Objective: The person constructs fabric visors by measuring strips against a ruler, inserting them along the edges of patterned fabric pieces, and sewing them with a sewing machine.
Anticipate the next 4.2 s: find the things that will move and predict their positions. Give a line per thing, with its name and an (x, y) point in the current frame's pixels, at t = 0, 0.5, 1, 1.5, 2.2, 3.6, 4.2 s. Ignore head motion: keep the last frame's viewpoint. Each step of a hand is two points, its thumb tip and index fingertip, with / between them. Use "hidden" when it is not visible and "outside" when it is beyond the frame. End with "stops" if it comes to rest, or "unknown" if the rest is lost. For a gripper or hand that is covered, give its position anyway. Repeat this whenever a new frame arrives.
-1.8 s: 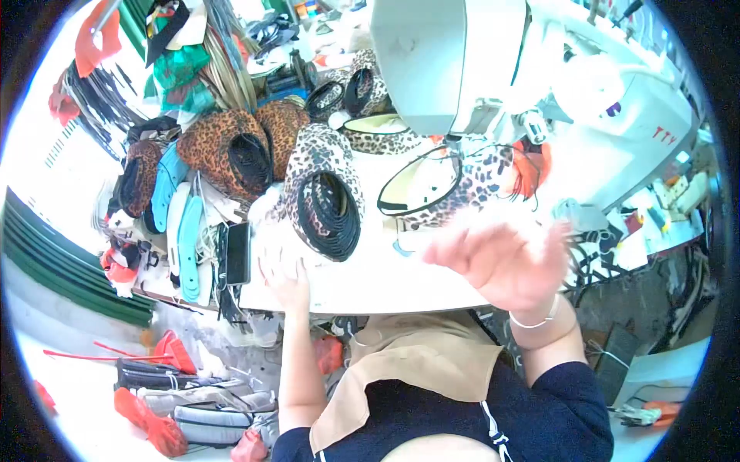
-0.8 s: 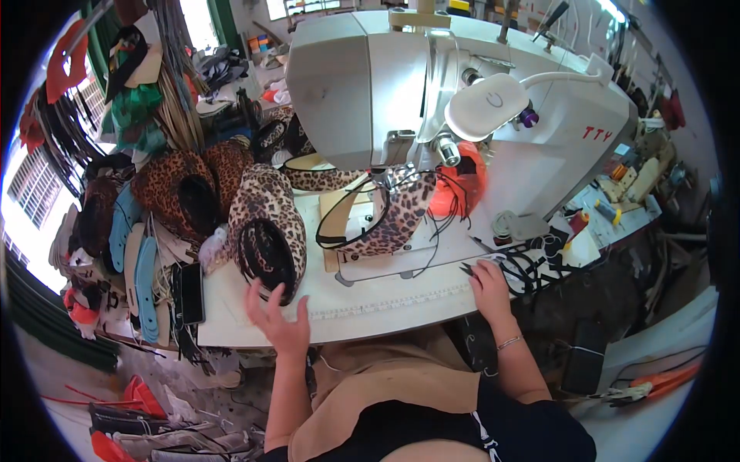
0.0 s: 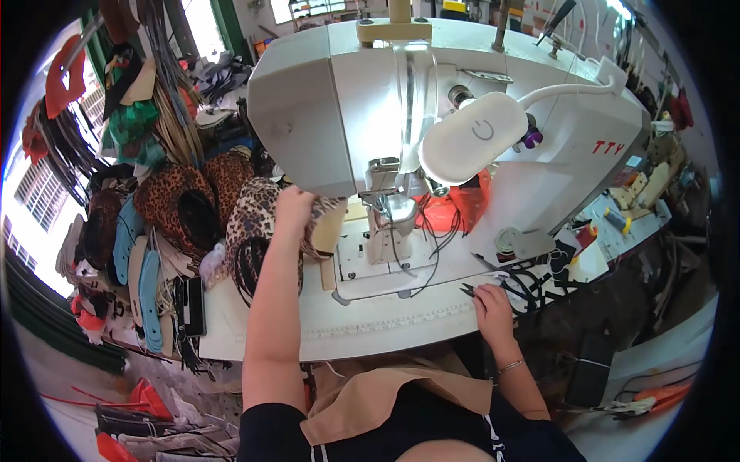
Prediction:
leopard-print fabric piece with black trim: (324, 225) (363, 282) (368, 293) (366, 290) (368, 295) (248, 169) hidden
red-handled thread snips: (473, 292) (482, 285) (412, 304) (399, 298) (403, 299) (460, 291) (447, 311)
left hand: (314, 182)/(315, 186) (356, 304)/(345, 305) (385, 318)/(383, 303) (388, 319)/(383, 298) (391, 313)/(382, 288) (276, 190)/(269, 176) (349, 203)/(349, 199)
right hand: (476, 301)/(477, 292) (488, 293)/(485, 281) (412, 311)/(416, 290) (399, 300)/(403, 290) (409, 302)/(410, 293) (453, 297)/(455, 286) (439, 315)/(445, 299)

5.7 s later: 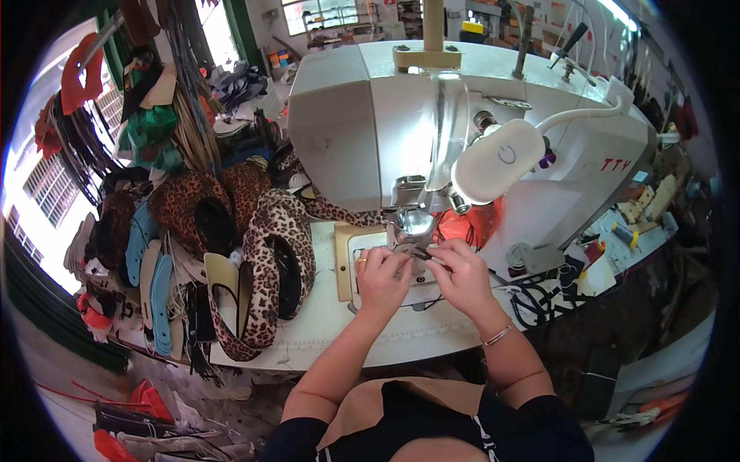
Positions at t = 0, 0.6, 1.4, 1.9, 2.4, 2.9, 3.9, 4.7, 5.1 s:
leopard-print fabric piece with black trim: (245, 303) (245, 303) (266, 264) (356, 303) (347, 315) (347, 315) (347, 315) (349, 312) (366, 315)
red-handled thread snips: (430, 258) (425, 315) (461, 293) stops
thin black cord strip: hidden hidden (440, 295) (440, 294) (425, 303) (403, 337) (416, 333) (445, 343) (394, 324)
left hand: (409, 262)/(404, 260) (377, 308)/(380, 301) (287, 352)/(281, 341) (315, 358)/(326, 348) (368, 372)/(372, 357) (386, 371)/(382, 356) (410, 373)/(406, 343) (338, 285)/(348, 290) (378, 312)/(380, 325)
right hand: (430, 265)/(432, 252) (433, 325)/(423, 315) (465, 276)/(461, 276) (456, 279)/(455, 274) (475, 303)/(459, 298) (424, 339)/(423, 337) (430, 333)/(429, 328) (471, 328)/(471, 324) (410, 328)/(409, 322)

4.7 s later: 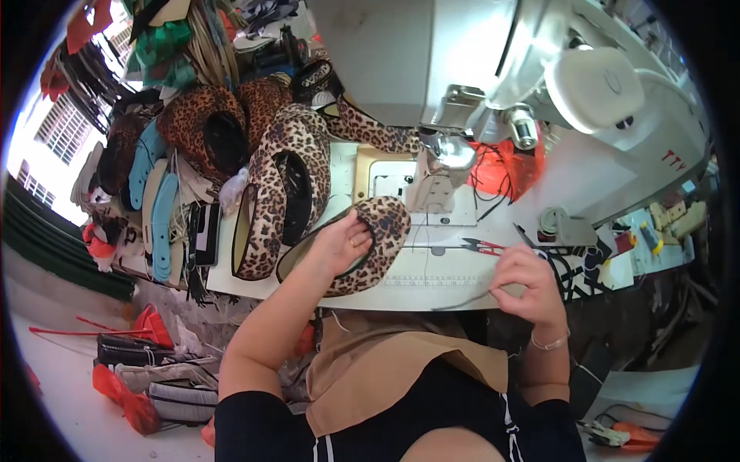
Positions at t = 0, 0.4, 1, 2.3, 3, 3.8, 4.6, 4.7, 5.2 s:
leopard-print fabric piece with black trim: (361, 245) (381, 252) (379, 257) (421, 185) (428, 183) stops
thin black cord strip: (465, 303) (411, 267) (408, 270) (440, 154) (445, 155) (449, 153) stops
left hand: (353, 213)/(363, 220) (394, 251)/(394, 265) (403, 269)/(406, 267) (424, 155)/(425, 132) (421, 151)/(423, 138) (426, 155)/(426, 131) stops
right hand: (496, 291)/(497, 286) (428, 276)/(428, 269) (425, 278)/(425, 270) (460, 160)/(463, 141) (568, 229)/(572, 229) (568, 231)/(571, 227) (569, 233)/(573, 229) (570, 233)/(573, 229) (544, 244)/(548, 236)

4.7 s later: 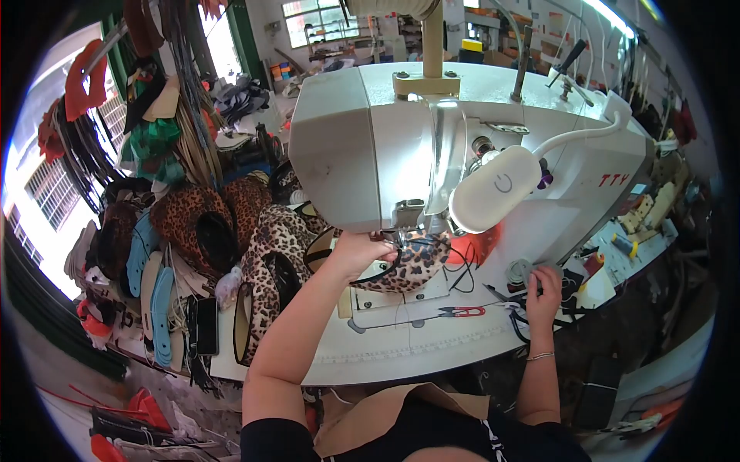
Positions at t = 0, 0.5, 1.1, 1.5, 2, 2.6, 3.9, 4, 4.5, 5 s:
leopard-print fabric piece with black trim: (399, 266) (400, 267) (386, 263) (361, 340) (363, 341) (321, 305) (346, 229) stops
red-handled thread snips: (462, 312) (462, 312) (481, 300) (419, 331) (416, 323) (469, 300) (485, 318) stops
thin black cord strip: hidden hidden hidden hidden hidden (413, 307) (433, 347) (451, 347) (395, 356) (395, 350)
left hand: (392, 246)/(392, 228) (393, 247)/(393, 229) (377, 251)/(379, 247) (387, 343)/(394, 341) (385, 341)/(391, 337) (338, 283)/(337, 278) (430, 366)/(435, 339) (421, 369)/(427, 353) (383, 374)/(382, 365) (408, 391)/(405, 362)
right hand: (534, 277)/(536, 273) (510, 294)/(512, 287) (481, 306)/(481, 297) (423, 339)/(430, 327) (419, 328)/(424, 319) (464, 306)/(467, 298) (456, 343)/(449, 340) (492, 335)/(488, 330) (413, 359)/(413, 355) (408, 350)/(409, 349)

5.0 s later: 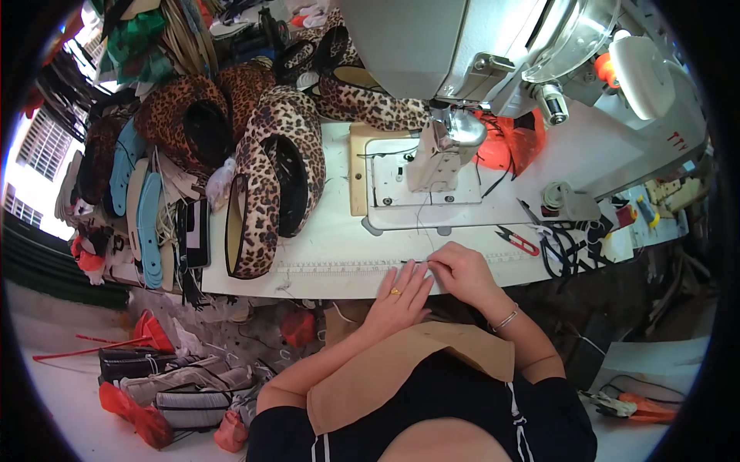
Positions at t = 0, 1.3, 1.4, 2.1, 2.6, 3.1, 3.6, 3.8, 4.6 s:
leopard-print fabric piece with black trim: (252, 224) (252, 224) (252, 224) (405, 244) (404, 238) (407, 237) (400, 196) (397, 195) (420, 170)
thin black cord strip: (419, 262) (461, 252) (472, 247) (484, 260) (447, 244) (448, 248) (448, 218) (444, 216) (456, 127)
left hand: (425, 312)/(427, 278) (300, 281)/(273, 267) (249, 275)/(233, 266) (400, 254)/(396, 255) (427, 222)/(429, 235) (437, 247)/(438, 244) (432, 220)/(430, 220) (430, 219)/(426, 219) (433, 127)/(431, 114)
right hand: (433, 264)/(434, 262) (485, 258)/(486, 255) (498, 253)/(499, 251) (488, 262)/(490, 258) (457, 253)/(461, 249) (456, 255)/(459, 248) (459, 223)/(462, 217) (455, 222)/(458, 216) (469, 132)/(471, 114)

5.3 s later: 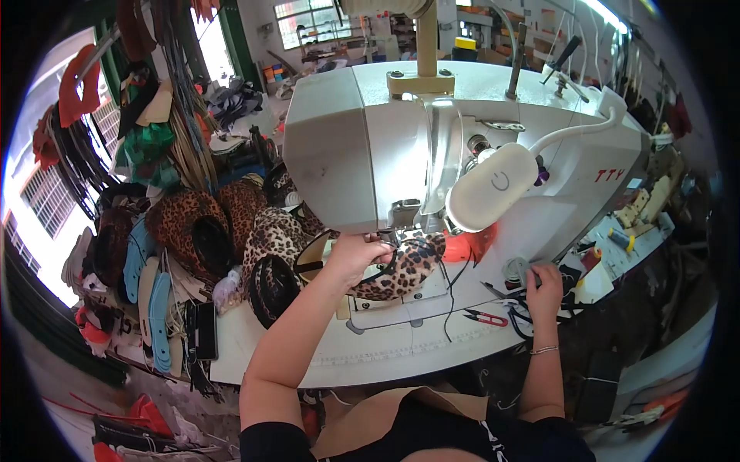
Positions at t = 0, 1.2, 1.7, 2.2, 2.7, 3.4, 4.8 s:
leopard-print fabric piece with black trim: (393, 273) (394, 269) (394, 267) (393, 266) (394, 266) (360, 344) hidden
red-handled thread snips: (487, 318) (487, 318) (487, 318) (487, 318) (483, 317) (435, 319) (474, 324)
left hand: (387, 248)/(381, 231) (387, 250)/(388, 229) (388, 243)/(386, 229) (385, 243)/(382, 223) (388, 245)/(382, 231) (375, 336)/(381, 332) (370, 226)/(366, 213)
right hand: (530, 272)/(535, 269) (533, 276)/(536, 272) (531, 281)/(534, 273) (524, 288)/(533, 275) (488, 325)/(491, 312) (438, 328)/(439, 315) (469, 284)/(464, 278)

